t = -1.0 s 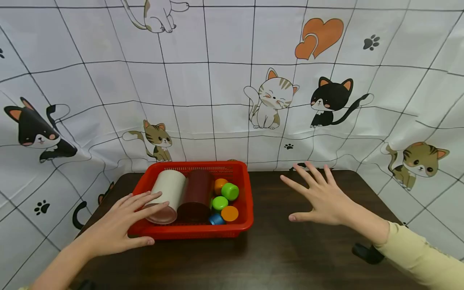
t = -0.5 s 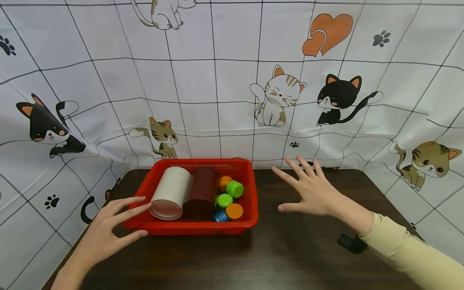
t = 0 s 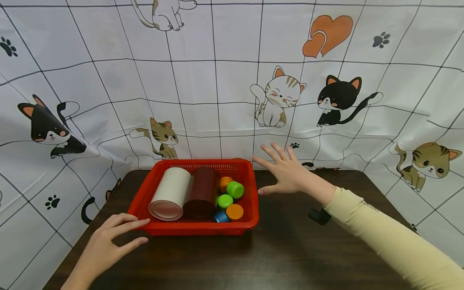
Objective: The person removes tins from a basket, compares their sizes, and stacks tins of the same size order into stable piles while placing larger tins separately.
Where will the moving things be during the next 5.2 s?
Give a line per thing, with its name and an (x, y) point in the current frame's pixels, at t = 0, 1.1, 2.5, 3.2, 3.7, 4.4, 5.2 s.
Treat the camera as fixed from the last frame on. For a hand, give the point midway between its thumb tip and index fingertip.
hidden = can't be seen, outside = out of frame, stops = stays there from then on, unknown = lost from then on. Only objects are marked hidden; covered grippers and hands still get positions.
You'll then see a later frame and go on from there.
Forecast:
small green tin: (235, 190) (235, 190) (235, 190) (235, 189) (231, 180) (233, 170) (236, 161)

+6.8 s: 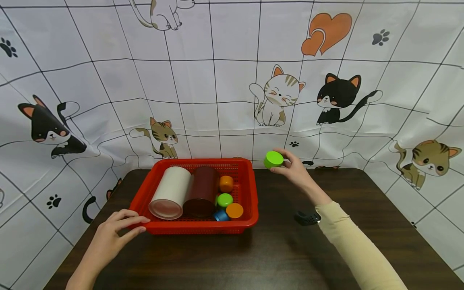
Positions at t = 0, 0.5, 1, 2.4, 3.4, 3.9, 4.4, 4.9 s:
small green tin: (273, 160) (273, 169) (273, 175) (272, 190) (271, 197) stops
right hand: (269, 159) (269, 168) (269, 175) (268, 188) (268, 194) stops

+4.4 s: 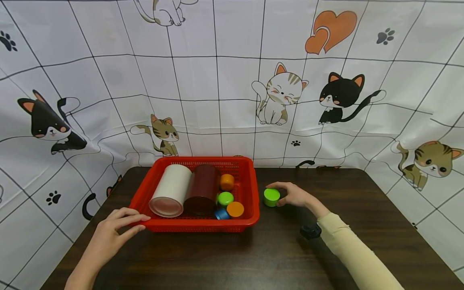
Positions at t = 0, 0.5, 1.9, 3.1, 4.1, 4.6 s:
small orange tin: (227, 182) (227, 182) (227, 182) (226, 182) (226, 173) (229, 164)
right hand: (269, 195) (268, 191) (224, 159) (223, 180) (225, 171) (229, 163)

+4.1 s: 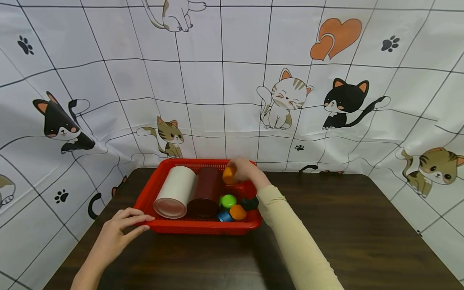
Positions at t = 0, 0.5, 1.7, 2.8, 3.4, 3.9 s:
small orange tin: (230, 176) (233, 167) (273, 164) (276, 186) (275, 191) (275, 192)
right hand: (229, 174) (233, 166) (269, 163) (272, 185) (272, 190) (273, 191)

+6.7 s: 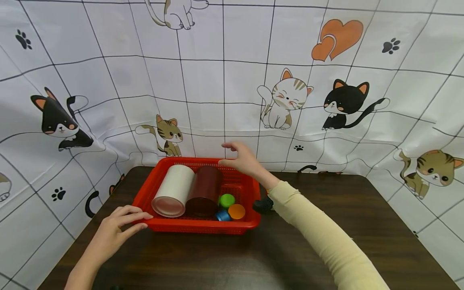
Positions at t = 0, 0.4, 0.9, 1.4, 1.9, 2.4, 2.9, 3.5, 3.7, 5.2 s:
small green tin: (227, 201) (227, 201) (227, 201) (225, 200) (227, 197) (229, 189) (231, 177) (246, 168) (258, 166) (276, 179)
right hand: (218, 154) (216, 166) (219, 186) (220, 198) (223, 197) (225, 187) (227, 176) (243, 163) (253, 164) (274, 178)

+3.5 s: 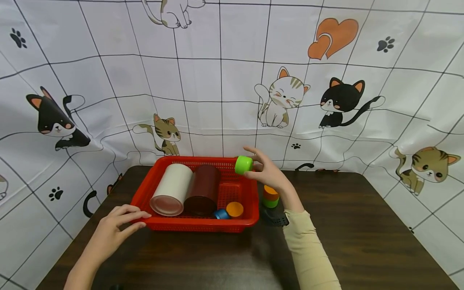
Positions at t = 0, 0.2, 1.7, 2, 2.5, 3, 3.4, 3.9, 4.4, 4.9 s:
small green tin: (244, 166) (255, 164) (274, 177) (274, 180) (273, 182) stops
right hand: (241, 162) (251, 163) (272, 176) (272, 179) (271, 181) (271, 182) (271, 182) (271, 182) (270, 173) (257, 161)

